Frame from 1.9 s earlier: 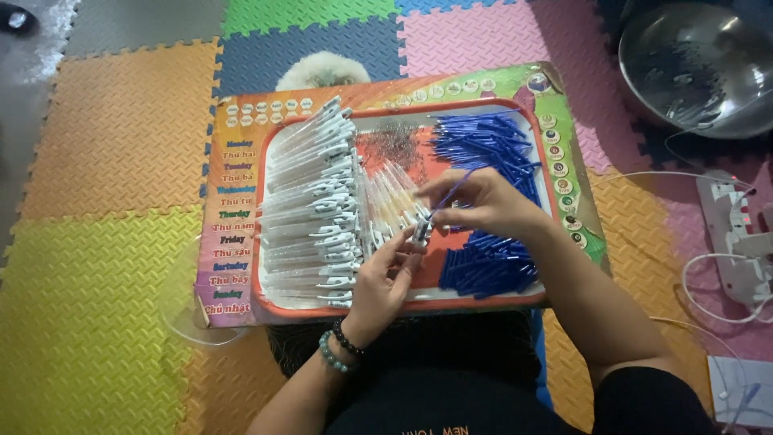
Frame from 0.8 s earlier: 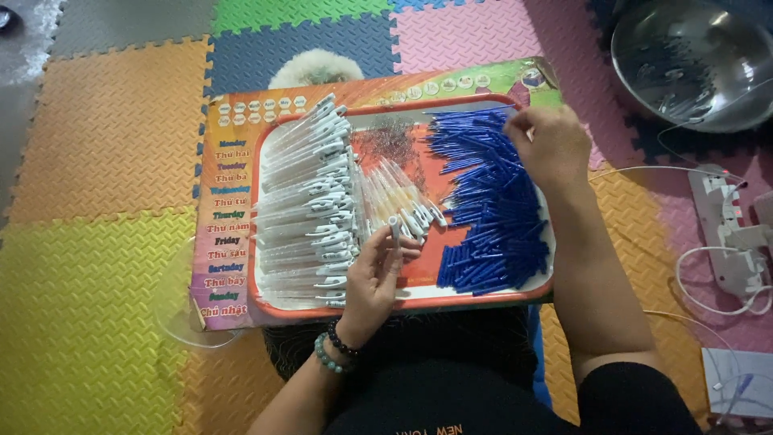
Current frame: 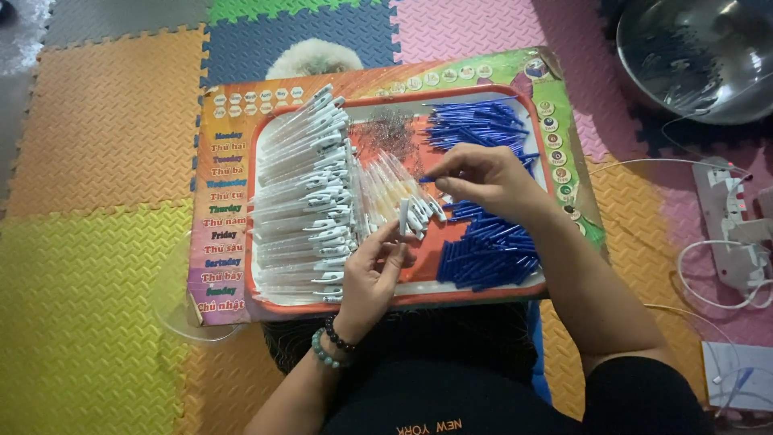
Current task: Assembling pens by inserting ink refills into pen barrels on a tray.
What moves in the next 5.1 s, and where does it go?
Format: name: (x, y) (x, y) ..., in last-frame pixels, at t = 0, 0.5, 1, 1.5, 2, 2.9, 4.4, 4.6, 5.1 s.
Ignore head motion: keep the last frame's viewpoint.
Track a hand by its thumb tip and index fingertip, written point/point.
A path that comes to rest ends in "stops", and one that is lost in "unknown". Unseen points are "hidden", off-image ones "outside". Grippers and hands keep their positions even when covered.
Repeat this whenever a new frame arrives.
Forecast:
clear pen barrel with white clip: (401, 226) (414, 228) (419, 228) (415, 224) (417, 226) (418, 228) hidden hidden hidden
short blue pen insert: (437, 178) (432, 196) (433, 190) (429, 197) (429, 200) hidden hidden hidden hidden
left hand: (402, 246)/(399, 217) (408, 248)/(409, 217) (414, 248)/(415, 216) (407, 245)/(413, 221) (407, 246)/(413, 224) (409, 246)/(418, 226) (287, 236)/(273, 215) (382, 243)/(399, 229) (420, 229)/(419, 224)
right hand: (440, 185)/(434, 174) (433, 196)/(433, 191) (441, 175)/(435, 170) (432, 186)/(433, 182) (432, 193)/(430, 191) (430, 198)/(433, 204) (438, 180)/(440, 177) (432, 179)/(438, 174) (470, 120)/(471, 124)

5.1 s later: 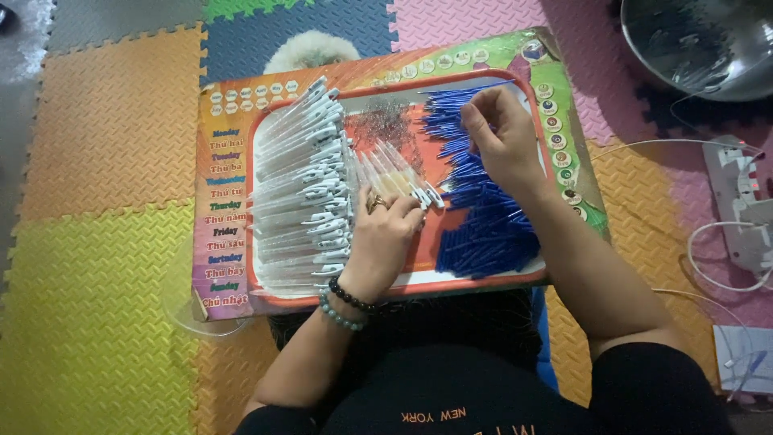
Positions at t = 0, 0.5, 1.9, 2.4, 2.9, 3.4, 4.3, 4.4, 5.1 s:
blue ink refill: hidden hidden hidden hidden hidden (457, 175) (439, 156) (428, 173) hidden
left hand: (419, 219)/(418, 215) (409, 231)/(398, 208) (416, 239)/(413, 217) (407, 232)/(399, 210) (411, 231)/(402, 207) (407, 231)/(404, 208) (406, 233)/(416, 209) stops
right hand: (467, 106)/(468, 111) (452, 129)/(451, 122) (419, 215)/(416, 212) (462, 152)/(467, 148) (455, 146)/(456, 145) (450, 169)/(434, 155) (430, 187)/(421, 177) (424, 197)/(413, 184) (474, 179)/(483, 173)

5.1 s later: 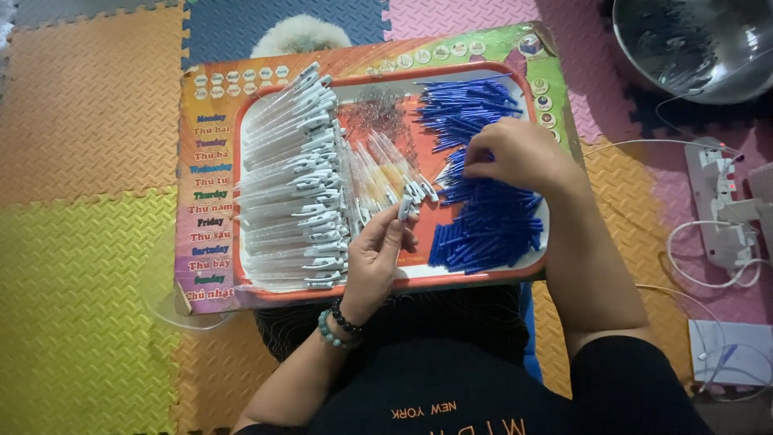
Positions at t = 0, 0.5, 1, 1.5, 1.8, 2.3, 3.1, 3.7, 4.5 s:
short blue pen insert: hidden (420, 183) (429, 173) (418, 166) (423, 167) (418, 181) (411, 189) hidden hidden
right hand: (467, 173)/(477, 167) (429, 183)/(423, 177) (427, 187)/(420, 163) (420, 181)/(417, 131) (422, 181)/(420, 147) (425, 170)/(421, 156) (421, 182)/(413, 175) (414, 193)/(418, 195) (412, 189)/(415, 192)

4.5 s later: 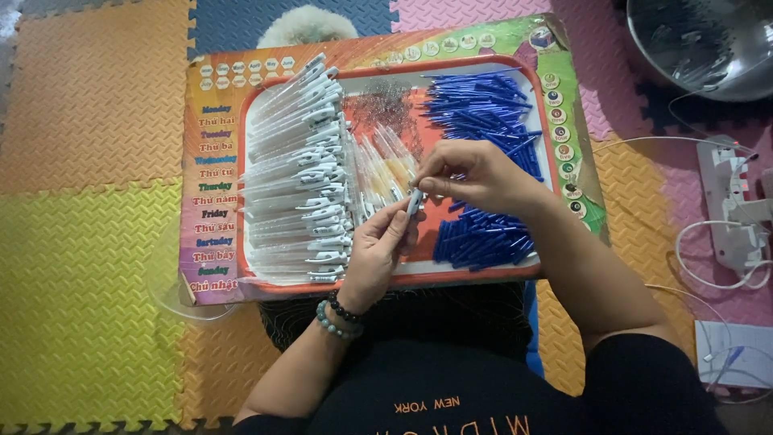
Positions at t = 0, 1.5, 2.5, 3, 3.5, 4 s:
clear pen barrel with white clip: hidden hidden hidden hidden (429, 226) (426, 207)
left hand: (401, 213)/(416, 197) (190, 200)/(168, 184) (368, 213)/(376, 209) (399, 221)/(399, 224) (415, 217)/(425, 217) (429, 225)/(422, 197)
right hand: (419, 184)/(422, 188) (435, 162)/(434, 154) (440, 157)/(437, 149) (442, 151)/(431, 137) (439, 141)/(436, 126) (431, 184)/(437, 176)

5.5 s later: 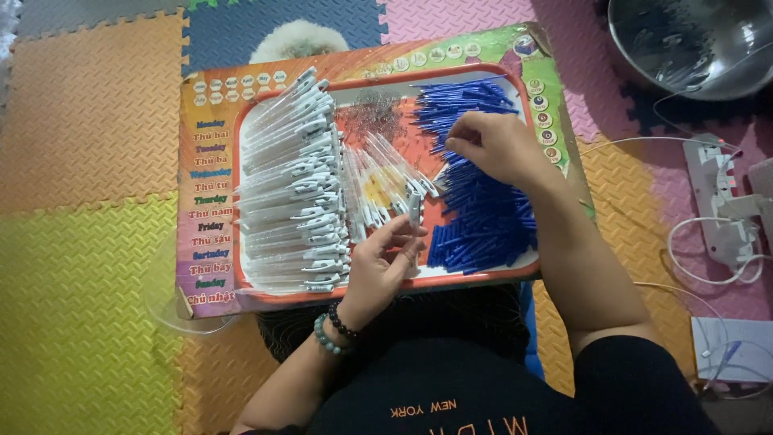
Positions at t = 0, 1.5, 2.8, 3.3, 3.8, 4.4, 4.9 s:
clear pen barrel with white clip: (414, 217) (412, 211) (403, 208) (394, 207) (406, 209) (416, 218) (420, 215)
left hand: (418, 241)/(417, 215) (406, 235)/(406, 211) (400, 230)/(403, 208) (396, 228)/(398, 206) (403, 240)/(400, 211) (413, 246)/(414, 215) (413, 244)/(415, 213)
right hand: (453, 147)/(453, 139) (426, 169)/(433, 162) (457, 140)/(465, 133) (461, 156)/(465, 149) (433, 179)/(429, 166) (437, 182)/(431, 168) (437, 173)/(427, 158)

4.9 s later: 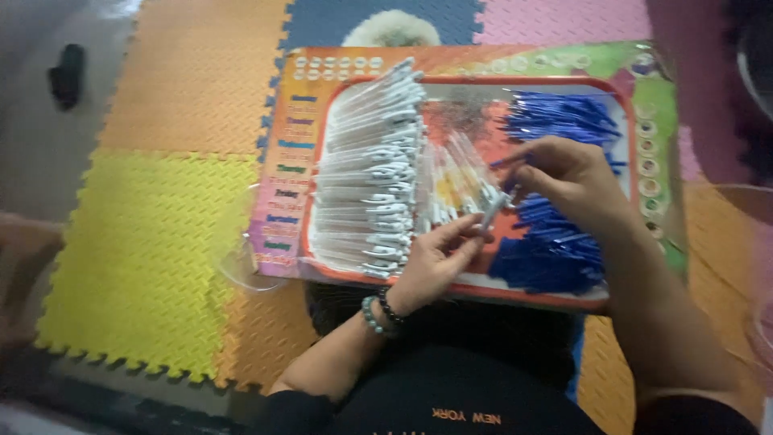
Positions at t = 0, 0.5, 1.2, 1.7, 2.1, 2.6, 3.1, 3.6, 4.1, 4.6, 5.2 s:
clear pen barrel with white clip: (489, 216) (487, 217) (485, 219) (485, 215) (484, 214) (482, 215) (484, 222) (486, 220) (484, 216) (414, 208) (198, 225)
left hand: (477, 244)/(483, 214) (478, 242)/(484, 214) (475, 241)/(482, 216) (473, 238)/(479, 213) (473, 238)/(480, 212) (472, 238)/(476, 212) (468, 234)/(482, 210) (471, 238)/(479, 213) (467, 237)/(478, 214) (412, 224)/(407, 184) (206, 245)/(191, 229)
right hand: (518, 177)/(510, 159) (516, 167)/(510, 160) (509, 178)/(498, 166) (509, 178)/(492, 177) (507, 175)/(497, 174) (503, 174)/(502, 178) (509, 164)/(513, 174) (510, 164)/(514, 177) (507, 165)/(509, 178) (527, 151)/(531, 148) (521, 155)/(517, 151)

